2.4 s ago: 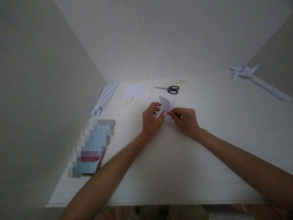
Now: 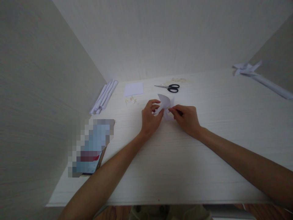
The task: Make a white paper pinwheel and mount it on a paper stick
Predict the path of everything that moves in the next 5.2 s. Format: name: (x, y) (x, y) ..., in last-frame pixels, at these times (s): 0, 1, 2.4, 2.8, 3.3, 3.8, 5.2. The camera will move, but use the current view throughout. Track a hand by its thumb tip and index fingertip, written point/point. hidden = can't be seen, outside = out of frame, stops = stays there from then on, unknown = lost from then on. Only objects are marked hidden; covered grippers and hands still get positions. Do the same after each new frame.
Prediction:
right hand: (169, 110)/(171, 116) (169, 111)/(169, 116) (169, 109)/(171, 116) (168, 111)/(171, 116) (170, 107)/(176, 115) (172, 105)/(178, 114) (169, 110)/(176, 117)

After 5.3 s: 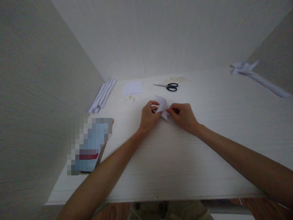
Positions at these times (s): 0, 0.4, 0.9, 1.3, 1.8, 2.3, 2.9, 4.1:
left hand: (163, 111)/(160, 106) (163, 108)/(165, 105) (163, 108)/(165, 102) (163, 108)/(165, 102) (163, 107)/(164, 102) (163, 108)/(164, 102) (162, 108)/(169, 104) (159, 111)/(169, 107)

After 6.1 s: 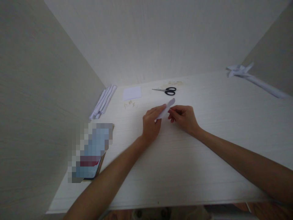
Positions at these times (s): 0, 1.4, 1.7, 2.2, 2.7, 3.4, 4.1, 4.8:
white paper pinwheel: (167, 109) (167, 108) (165, 107) (163, 106) (162, 104) (162, 104) (165, 106) (165, 107)
left hand: (160, 115)/(168, 107) (163, 118)/(166, 105) (159, 114)/(163, 104) (156, 113)/(160, 103) (157, 113)/(158, 102) (157, 113)/(158, 102) (165, 115)/(163, 104) (165, 114)/(164, 103)
right hand: (168, 110)/(168, 116) (168, 108)/(168, 114) (165, 110)/(165, 118) (163, 113)/(160, 115) (166, 110)/(166, 117) (166, 111)/(164, 112) (170, 106)/(169, 112) (168, 110)/(169, 113)

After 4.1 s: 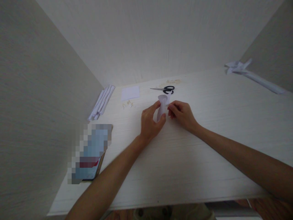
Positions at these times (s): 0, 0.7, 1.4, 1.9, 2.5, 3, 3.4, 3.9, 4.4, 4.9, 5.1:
white paper pinwheel: (163, 105) (164, 106) (165, 107) (165, 106) (165, 105) (163, 107) (164, 109) (164, 110) (163, 106) (165, 109) (166, 110)
left hand: (164, 114)/(161, 103) (164, 113)/(162, 102) (164, 114)/(165, 102) (164, 113)/(164, 103) (162, 112)/(163, 102) (159, 110)/(159, 105) (159, 110)/(163, 109) (159, 110)/(163, 108) (158, 112)/(164, 109) (160, 114)/(165, 116) (162, 114)/(166, 116)
right hand: (169, 105)/(168, 111) (167, 109)/(168, 112) (168, 108)/(170, 111) (168, 108)/(169, 111) (168, 108)/(170, 111) (168, 107)/(169, 112) (167, 109)/(168, 113) (167, 109)/(169, 114) (168, 108)/(170, 116) (169, 108)/(174, 116) (170, 106)/(176, 115)

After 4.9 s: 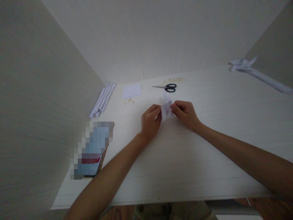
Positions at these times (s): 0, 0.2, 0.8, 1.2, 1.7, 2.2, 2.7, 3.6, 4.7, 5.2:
left hand: (161, 112)/(166, 114) (163, 112)/(168, 114) (164, 114)/(168, 116) (165, 115)/(168, 118) (165, 115)/(167, 118) (165, 115)/(166, 120) (161, 113)/(164, 118) (162, 112)/(164, 117) (163, 111)/(165, 115) (162, 111)/(166, 113)
right hand: (171, 106)/(176, 114) (172, 103)/(178, 113) (172, 103)/(176, 108) (172, 104)/(176, 109) (172, 105)/(176, 110) (169, 109)/(174, 113) (171, 107)/(173, 108) (168, 109)/(170, 106) stops

